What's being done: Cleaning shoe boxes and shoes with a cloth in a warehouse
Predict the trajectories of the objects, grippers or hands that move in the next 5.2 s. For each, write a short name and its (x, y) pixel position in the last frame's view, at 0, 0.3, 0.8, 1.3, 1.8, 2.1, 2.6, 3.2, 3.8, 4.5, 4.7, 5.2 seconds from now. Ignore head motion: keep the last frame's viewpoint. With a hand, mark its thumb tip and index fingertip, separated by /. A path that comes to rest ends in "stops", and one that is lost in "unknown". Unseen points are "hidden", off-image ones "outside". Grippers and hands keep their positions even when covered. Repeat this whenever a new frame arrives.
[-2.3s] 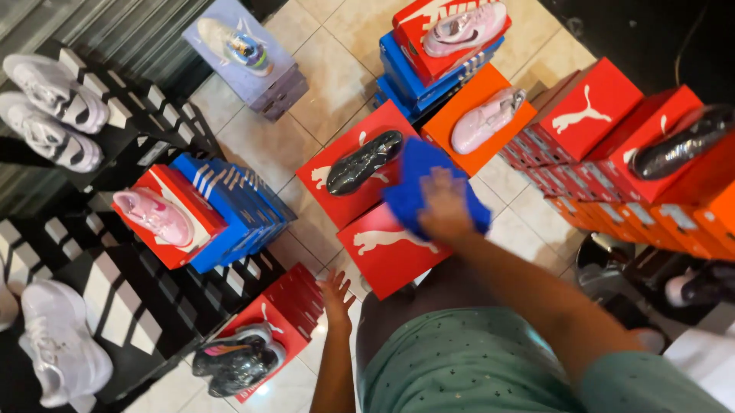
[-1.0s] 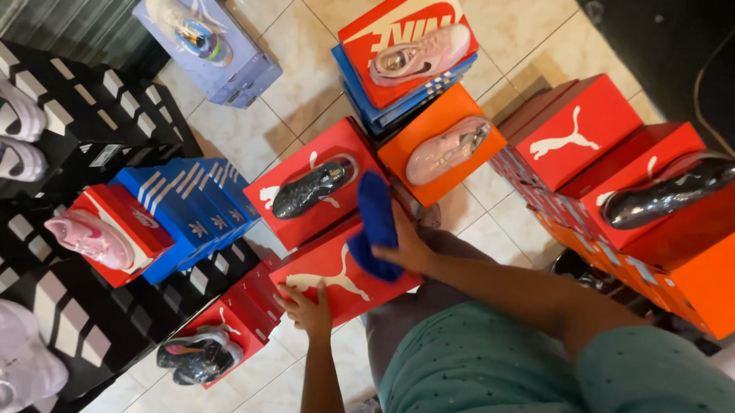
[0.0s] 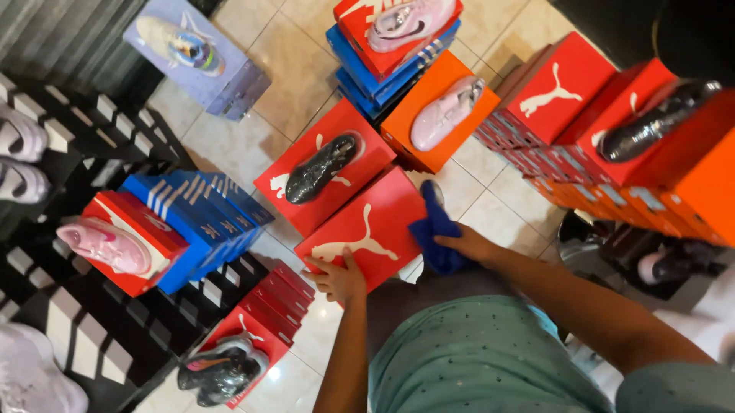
blue cleaning cloth: (436, 233) (471, 214) (462, 197) (414, 238) (379, 267) (461, 201) (353, 292) (396, 247) (320, 324) (345, 280) (315, 245) (316, 259)
red Puma shoe box: (363, 235) (385, 225) (384, 214) (390, 214) (394, 212) (381, 212) (381, 212) (373, 255) (387, 265) (396, 255) (394, 254) (388, 250)
left hand: (345, 250)/(307, 260) (369, 231)/(344, 211) (374, 220)/(349, 195) (376, 217)/(349, 192) (373, 219)/(347, 193) (372, 218)/(345, 192) (367, 217)/(338, 191) (405, 278)/(380, 244) (348, 324)/(330, 320) (346, 272)/(351, 277) (317, 248)/(322, 248) (322, 260)/(332, 264)
right hand: (427, 237)/(436, 225) (469, 211)/(467, 214) (448, 197)/(453, 197) (407, 226)/(417, 228) (366, 255)/(381, 259) (445, 199)/(459, 202) (328, 314)/(329, 301) (401, 255)/(386, 257) (420, 264)/(411, 203) (426, 255)/(420, 193) (428, 248)/(420, 191) (419, 247)/(412, 191)

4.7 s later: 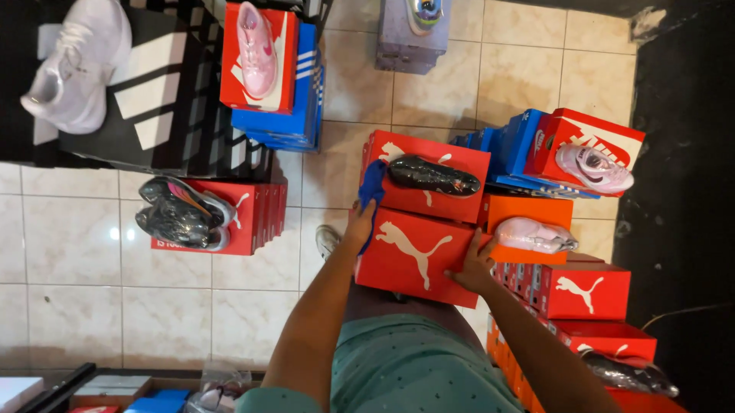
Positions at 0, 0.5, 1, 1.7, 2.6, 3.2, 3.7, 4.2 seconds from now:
blue cleaning cloth: (370, 195) (359, 205) (333, 264) (432, 124) (401, 111) (411, 105) (454, 112) (450, 114)
red Puma shoe box: (418, 255) (419, 249) (415, 249) (422, 177) (414, 175) (413, 174) (412, 172) (400, 176)
left hand: (375, 198)/(366, 202) (368, 210)/(362, 220) (331, 249)/(332, 256) (470, 153)/(466, 127) (427, 141)/(425, 118) (436, 131)/(436, 109) (461, 135)/(465, 118) (473, 135)/(476, 117)
right hand: (448, 273)/(481, 230) (443, 267)/(476, 224) (455, 256)/(469, 220) (480, 162)/(491, 154) (477, 187)/(483, 155) (471, 188)/(479, 155) (474, 185)/(480, 155) (464, 186)/(467, 150)

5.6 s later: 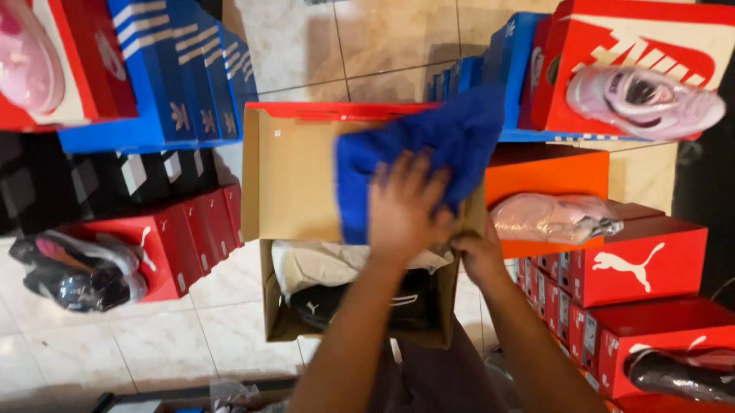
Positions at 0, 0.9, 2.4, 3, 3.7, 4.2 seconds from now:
blue cleaning cloth: (416, 164) (244, 404) (490, 356) (529, 301) (528, 294) (537, 291)
red Puma shoe box: (362, 235) (365, 299) (584, 261) (590, 226) (618, 239) (615, 247)
left hand: (442, 204)/(445, 169) (263, 368)/(256, 331) (513, 328)/(492, 291) (563, 282)/(514, 241) (574, 277)/(537, 253) (556, 268)/(549, 255)
right hand: (454, 250)/(465, 208) (436, 310)/(449, 270) (673, 316)/(671, 296) (657, 305)/(669, 293) (649, 251)/(713, 230) (638, 257)/(702, 235)

